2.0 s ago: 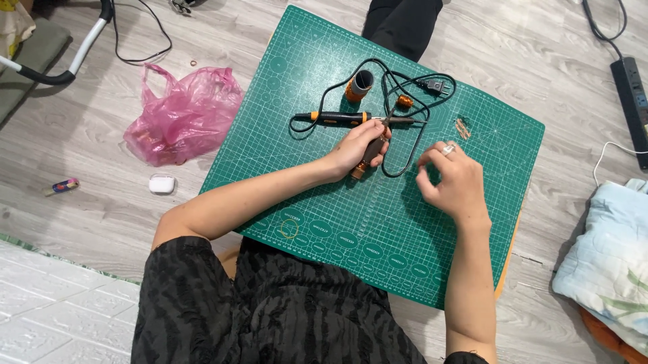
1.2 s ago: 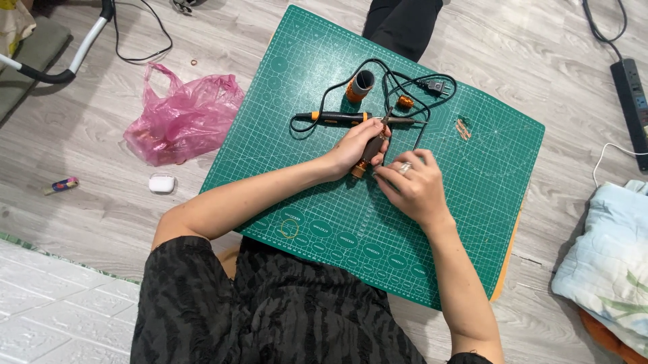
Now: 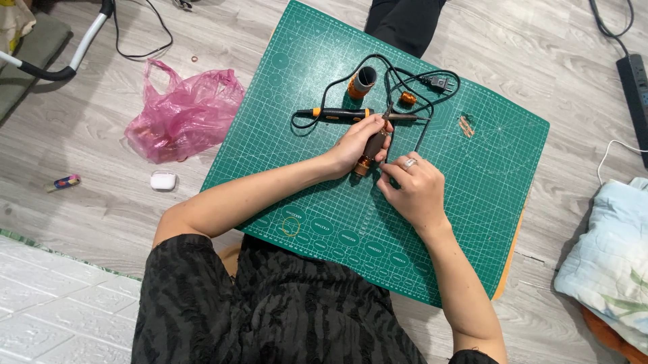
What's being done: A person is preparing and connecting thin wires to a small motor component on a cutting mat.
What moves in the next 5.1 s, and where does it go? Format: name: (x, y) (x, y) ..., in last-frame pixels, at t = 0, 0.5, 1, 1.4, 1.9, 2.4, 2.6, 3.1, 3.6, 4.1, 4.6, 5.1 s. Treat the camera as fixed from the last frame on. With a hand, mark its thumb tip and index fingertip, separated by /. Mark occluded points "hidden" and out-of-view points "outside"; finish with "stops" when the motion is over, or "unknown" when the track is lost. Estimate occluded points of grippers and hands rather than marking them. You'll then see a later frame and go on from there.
right hand: (388, 165)/(386, 169) (363, 183)/(356, 194) (431, 152)/(417, 154) (377, 166)/(380, 167) (379, 167)/(381, 175) (413, 155)/(406, 157) (437, 148)/(432, 153) (392, 167)/(394, 155) (384, 165)/(383, 172) (408, 170)/(400, 169) (424, 156)/(417, 143) (388, 163)/(388, 171)

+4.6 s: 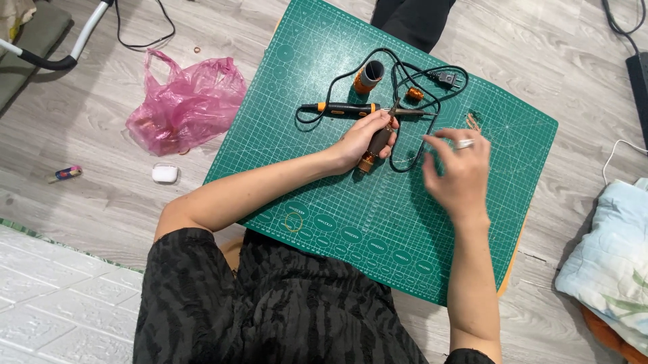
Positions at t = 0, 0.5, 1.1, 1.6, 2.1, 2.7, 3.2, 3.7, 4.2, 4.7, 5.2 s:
right hand: (431, 152)/(425, 138) (394, 158)/(394, 166) (398, 169)/(386, 172) (417, 153)/(418, 131) (388, 167)/(386, 171) (360, 186)/(357, 190) (448, 145)/(438, 146) (385, 167)/(387, 162) (391, 159)/(388, 163) (380, 174)/(379, 179) (443, 150)/(439, 149)

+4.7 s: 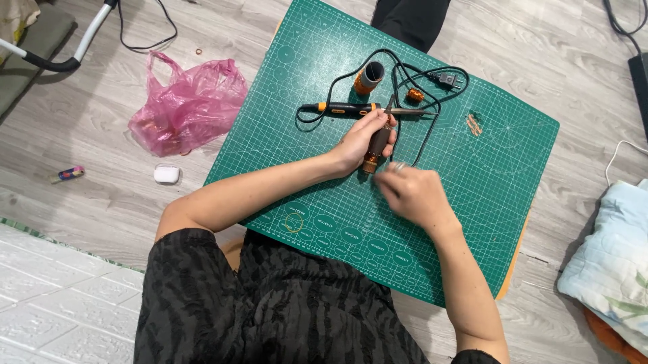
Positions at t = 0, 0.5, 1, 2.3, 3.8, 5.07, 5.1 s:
brown and orange screwdriver: (378, 143) (379, 140) (379, 141) (378, 142) (380, 141) (358, 100) (358, 100)
left hand: (382, 113)/(394, 121) (382, 113)/(393, 121) (383, 113)/(394, 121) (384, 114)/(394, 121) (384, 114)/(395, 122) (368, 70)/(377, 86) (368, 70)/(377, 86)
right hand: (381, 175)/(380, 180) (445, 151)/(440, 149) (400, 164)/(405, 154) (432, 145)/(418, 146) (384, 183)/(378, 185) (541, 158)/(555, 125) (543, 160)/(554, 125)

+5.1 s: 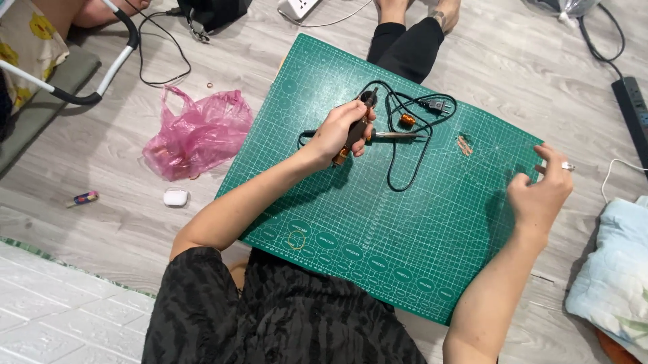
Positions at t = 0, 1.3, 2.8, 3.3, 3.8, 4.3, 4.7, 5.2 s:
brown and orange screwdriver: (354, 131) (387, 157) (389, 190) (392, 180) (391, 167) (393, 173) (394, 187) (389, 159)
left hand: (362, 106)/(371, 119) (390, 150)/(388, 166) (390, 197)/(400, 187) (397, 190)/(404, 169) (400, 172)/(402, 160) (405, 180)/(406, 167) (405, 198)/(407, 183) (399, 166)/(395, 151)
right hand: (531, 180)/(537, 148) (398, 172)/(393, 163) (415, 153)/(417, 155) (422, 151)/(422, 153) (430, 152)/(417, 156) (425, 177)/(415, 174) (412, 179)/(406, 169) (416, 169)/(408, 167)

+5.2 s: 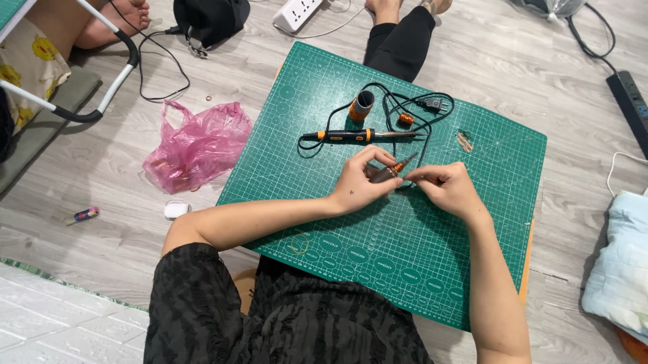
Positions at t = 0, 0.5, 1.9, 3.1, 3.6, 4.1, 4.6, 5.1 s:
brown and orange screwdriver: (389, 172) (387, 170) (397, 192) (385, 167) (391, 172) (398, 195) (397, 203) (392, 186)
left hand: (399, 178)/(394, 163) (396, 177)/(391, 161) (404, 200)/(411, 170) (395, 171)/(393, 155) (397, 177)/(398, 162) (403, 202)/(410, 187) (403, 214)/(406, 181) (402, 193)/(403, 180)
right hand: (416, 181)/(407, 179) (417, 180)/(410, 176) (424, 164)/(423, 163) (421, 179)/(412, 179) (418, 173)/(412, 171) (409, 178)/(404, 175) (415, 178)/(418, 175) (414, 172)/(418, 177)

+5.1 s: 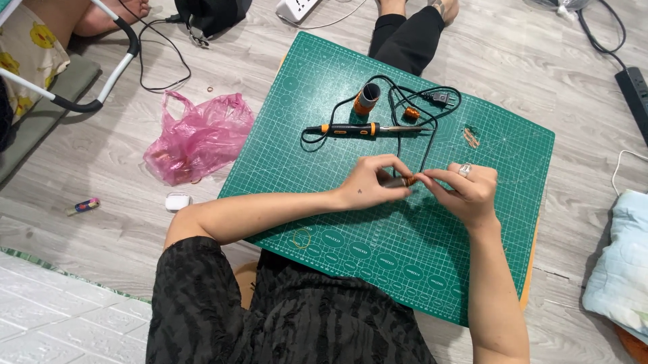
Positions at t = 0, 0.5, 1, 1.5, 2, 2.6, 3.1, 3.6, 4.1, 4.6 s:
brown and orange screwdriver: (399, 182) (395, 166) (404, 193) (403, 195) (403, 194) (403, 198) (401, 192) (394, 175) (397, 179) (401, 197)
left hand: (409, 190)/(410, 177) (404, 173)/(403, 159) (411, 201)/(417, 185) (410, 204)/(417, 188) (410, 203)/(418, 187) (407, 207)/(416, 177) (408, 199)/(410, 185) (404, 180)/(400, 169) (407, 184)/(403, 171) (409, 205)/(410, 192)
right hand: (423, 169)/(426, 173) (425, 174)/(417, 173) (416, 186)/(405, 182) (410, 187)/(405, 181) (420, 178)/(421, 172) (419, 178)/(423, 177) (420, 173)/(425, 176) (424, 172)/(422, 174) (426, 187)/(411, 184) (425, 182)/(409, 181)

